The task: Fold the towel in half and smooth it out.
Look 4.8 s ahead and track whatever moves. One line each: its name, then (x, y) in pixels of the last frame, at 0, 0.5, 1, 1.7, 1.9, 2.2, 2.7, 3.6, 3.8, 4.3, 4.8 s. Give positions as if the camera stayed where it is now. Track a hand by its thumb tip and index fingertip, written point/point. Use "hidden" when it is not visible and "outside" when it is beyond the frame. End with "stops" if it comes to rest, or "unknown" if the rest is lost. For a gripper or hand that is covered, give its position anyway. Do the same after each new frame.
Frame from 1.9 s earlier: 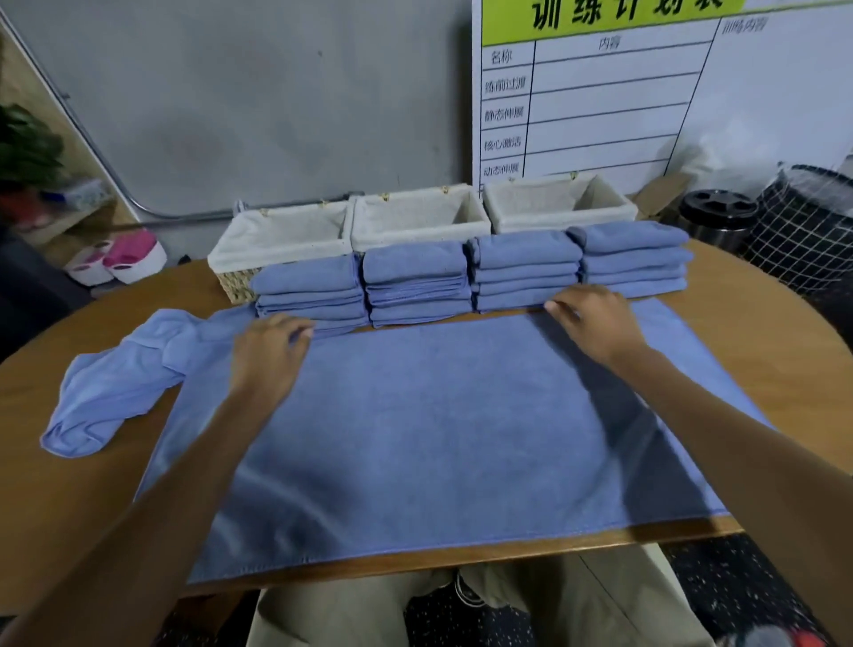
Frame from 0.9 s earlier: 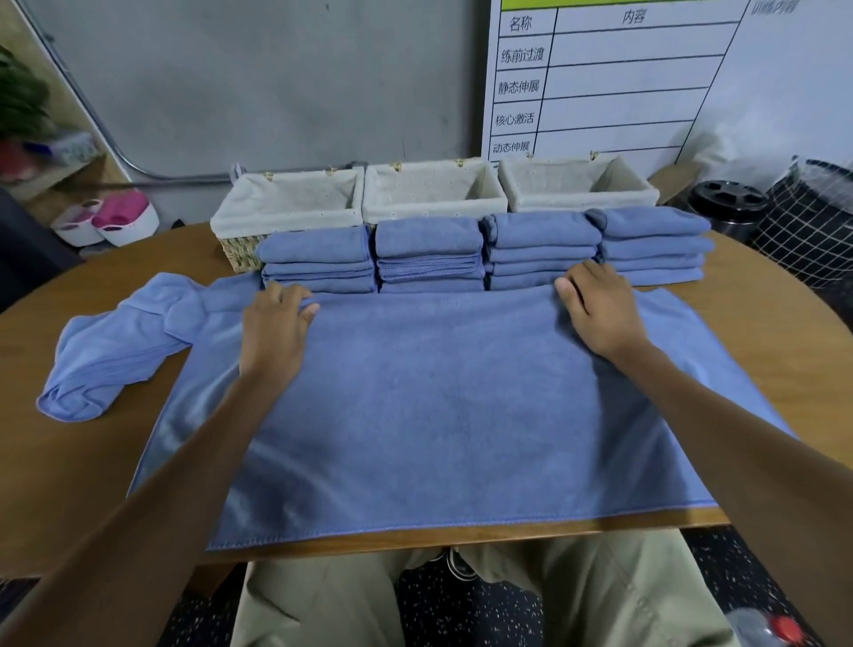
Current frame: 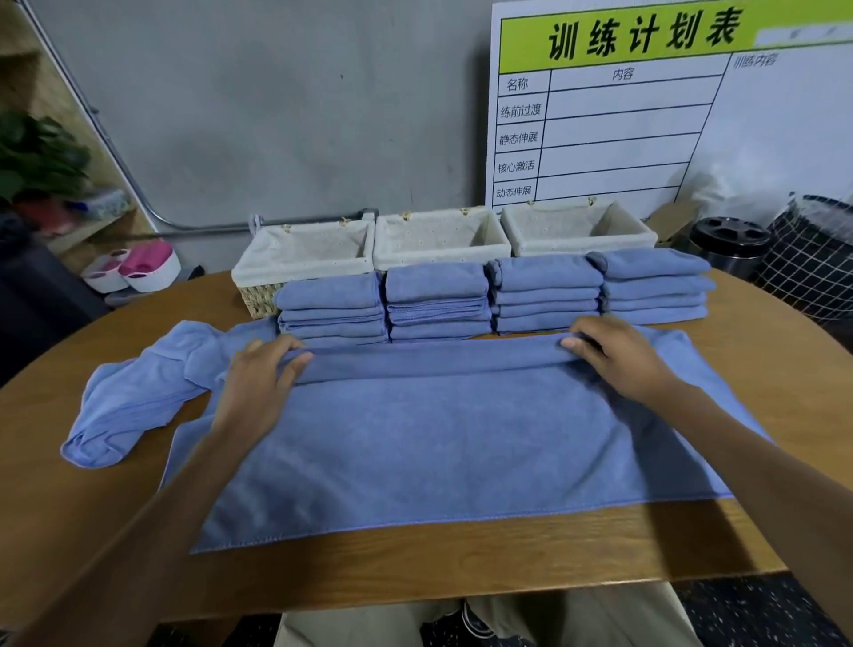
blue towel: (453, 427) (455, 453) (459, 453) (457, 467) (463, 471) (463, 471) (473, 447) (396, 440) (406, 436) (437, 431) (467, 427)
left hand: (304, 354)/(300, 361) (297, 439)/(293, 440) (286, 474)/(284, 462) (262, 511)/(276, 474) (293, 469)/(311, 443) (343, 439)/(324, 393) (166, 424)/(178, 400) (165, 425)/(175, 407) (165, 424)/(173, 409) (160, 425)/(171, 409) (128, 413)/(146, 398)
right hand: (566, 332)/(579, 349) (586, 405)/(602, 413) (609, 425)/(613, 427) (659, 484)/(676, 463) (593, 425)/(602, 429) (408, 426)/(407, 389) (366, 431)/(371, 394) (161, 512)/(184, 502) (158, 508)/(179, 507) (150, 493)/(174, 500) (162, 474)/(167, 478)

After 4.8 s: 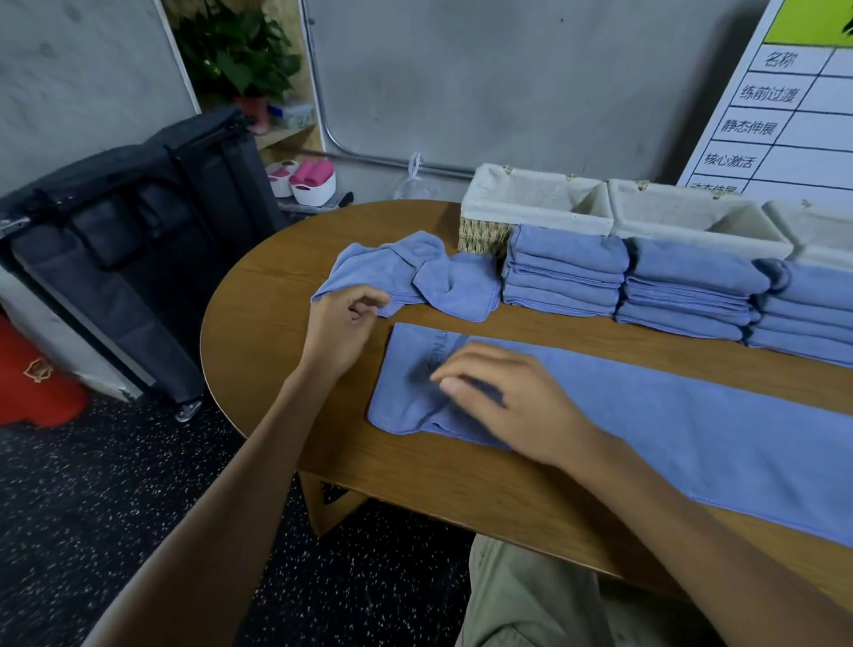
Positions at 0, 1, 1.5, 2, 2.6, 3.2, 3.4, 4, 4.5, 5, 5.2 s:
blue towel: (660, 427) (660, 427) (660, 427) (660, 427) (660, 427) (660, 427) (709, 448) (703, 439) (713, 444) (620, 409) (605, 402)
left hand: (369, 309)/(387, 299) (549, 405)/(527, 338) (590, 414)/(563, 349) (820, 467)/(784, 402) outside/(849, 413) outside outside outside outside (580, 136)/(610, 213) (505, 158)/(544, 225)
right hand: (446, 377)/(438, 382) (729, 427)/(712, 375) outside/(837, 408) outside outside outside outside outside outside (610, 294)/(650, 320) (515, 315)/(541, 334)

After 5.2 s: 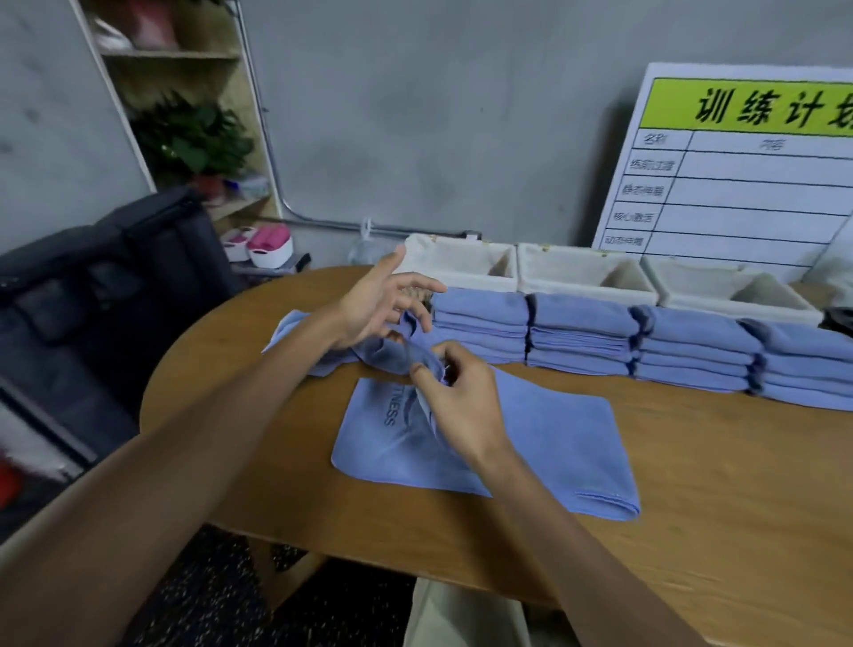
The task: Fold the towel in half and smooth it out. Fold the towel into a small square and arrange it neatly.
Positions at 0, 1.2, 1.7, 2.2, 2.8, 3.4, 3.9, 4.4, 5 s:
blue towel: (513, 440) (486, 441) (486, 441) (633, 462) (620, 460) (566, 438) (550, 455) stops
left hand: (402, 244)/(444, 292) (437, 426)/(417, 381) (487, 407)/(471, 374) (751, 427)/(756, 422) (695, 327)/(705, 348) (515, 306)/(537, 350) (567, 423)/(561, 390) (565, 441)/(547, 393) (544, 429)/(517, 388)
right hand: (417, 371)/(439, 386) (535, 445)/(544, 403) (610, 451)/(631, 448) (763, 459)/(786, 457) (738, 441)/(769, 403) (518, 438)/(521, 424) (584, 428)/(578, 405) (583, 444)/(591, 406) (586, 443)/(592, 406)

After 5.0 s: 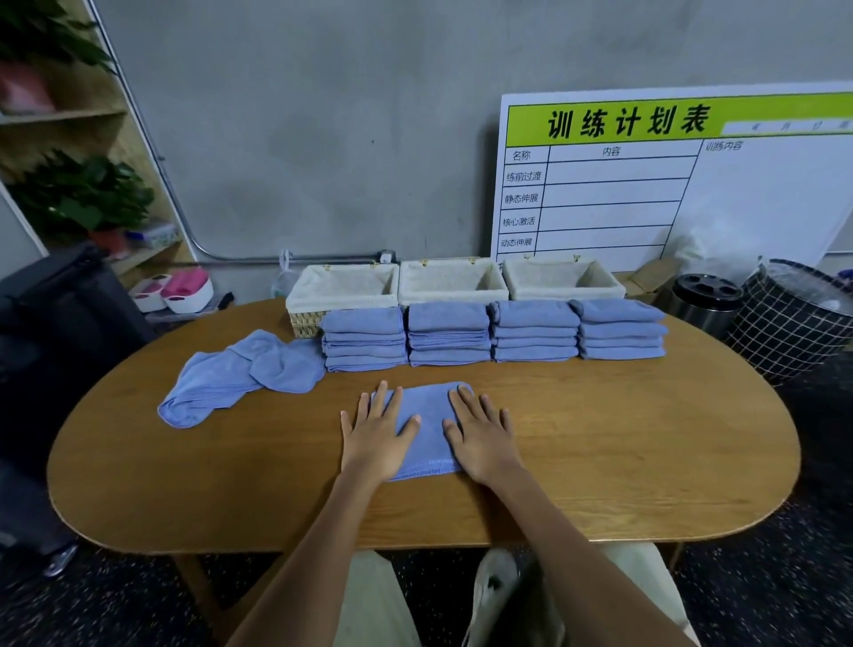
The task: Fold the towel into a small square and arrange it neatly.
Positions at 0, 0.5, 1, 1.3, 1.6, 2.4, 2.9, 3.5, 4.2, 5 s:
blue towel: (421, 430) (421, 430) (425, 426) (419, 422) (424, 423) (400, 430) (403, 434) (405, 423) (426, 411) (412, 415)
left hand: (416, 415)/(397, 386) (414, 416)/(396, 385) (452, 416)/(445, 397) (447, 473)/(446, 429) (417, 446)/(415, 433) (377, 421)/(358, 403) (385, 425)/(347, 399) (382, 410)/(350, 363) (429, 408)/(406, 360) (404, 413)/(401, 379)
right hand: (448, 419)/(456, 390) (452, 420)/(480, 421) (460, 432)/(476, 435) (480, 442)/(476, 425) (456, 458)/(449, 416) (400, 384)/(427, 390) (406, 392)/(436, 383) (417, 398)/(441, 373) (456, 399)/(469, 404) (424, 395)/(440, 390)

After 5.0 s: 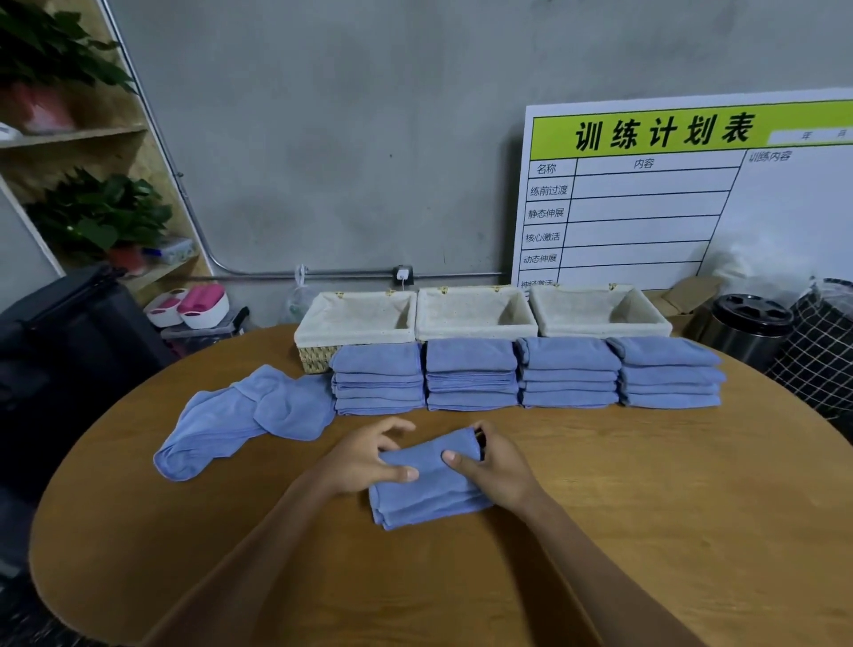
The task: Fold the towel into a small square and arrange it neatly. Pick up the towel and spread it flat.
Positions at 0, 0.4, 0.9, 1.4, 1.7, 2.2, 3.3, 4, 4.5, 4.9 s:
blue towel: (429, 478) (362, 454) (332, 429) (298, 407) (267, 408) (279, 410) (291, 390) stops
blue towel: (241, 415) (241, 415) (205, 449) (238, 513) (256, 513) (256, 513) (256, 513) (350, 496) (430, 476) (447, 497)
left hand: (421, 475)/(417, 430) (295, 397)/(298, 383) (237, 454)/(251, 435) (240, 455)/(250, 481) (235, 371)/(236, 373) (275, 400)/(265, 396) (283, 392)/(278, 385) (336, 474)/(338, 459) (431, 503)/(423, 506) (430, 472)/(406, 471)
right hand: (443, 455)/(462, 446) (386, 430)/(407, 425) (357, 408)/(375, 408) (327, 383)/(345, 392) (287, 383)/(319, 381) (300, 403)/(309, 399) (313, 393)/(327, 374) (398, 472)/(396, 451) (470, 476)/(472, 485) (482, 404)/(489, 431)

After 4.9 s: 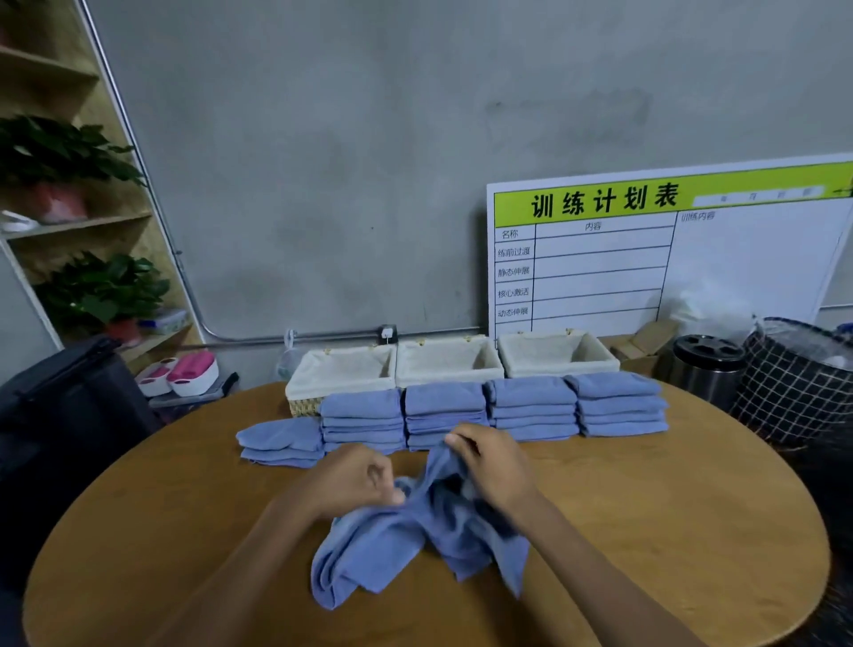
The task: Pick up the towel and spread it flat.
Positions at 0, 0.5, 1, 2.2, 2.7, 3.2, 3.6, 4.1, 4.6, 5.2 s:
blue towel: (424, 523) (449, 498) (442, 429) (478, 517) (477, 574) (472, 562) (472, 558) (463, 560) (451, 554) (448, 554)
left hand: (406, 498)/(385, 498) (397, 437)/(388, 452) (338, 389)/(338, 391) (372, 395)/(352, 400) (359, 478)/(354, 472) (321, 494)/(300, 473) (319, 485)/(313, 475) (327, 491)/(324, 488) (289, 443)/(246, 458) (278, 448)/(261, 438)
right hand: (449, 433)/(456, 457) (476, 361)/(481, 370) (550, 320)/(544, 340) (583, 356)/(612, 375) (571, 435)/(580, 442) (552, 467)/(556, 448) (551, 467)/(555, 445) (551, 467)/(555, 446) (550, 467)/(556, 446) (546, 461)/(555, 443)

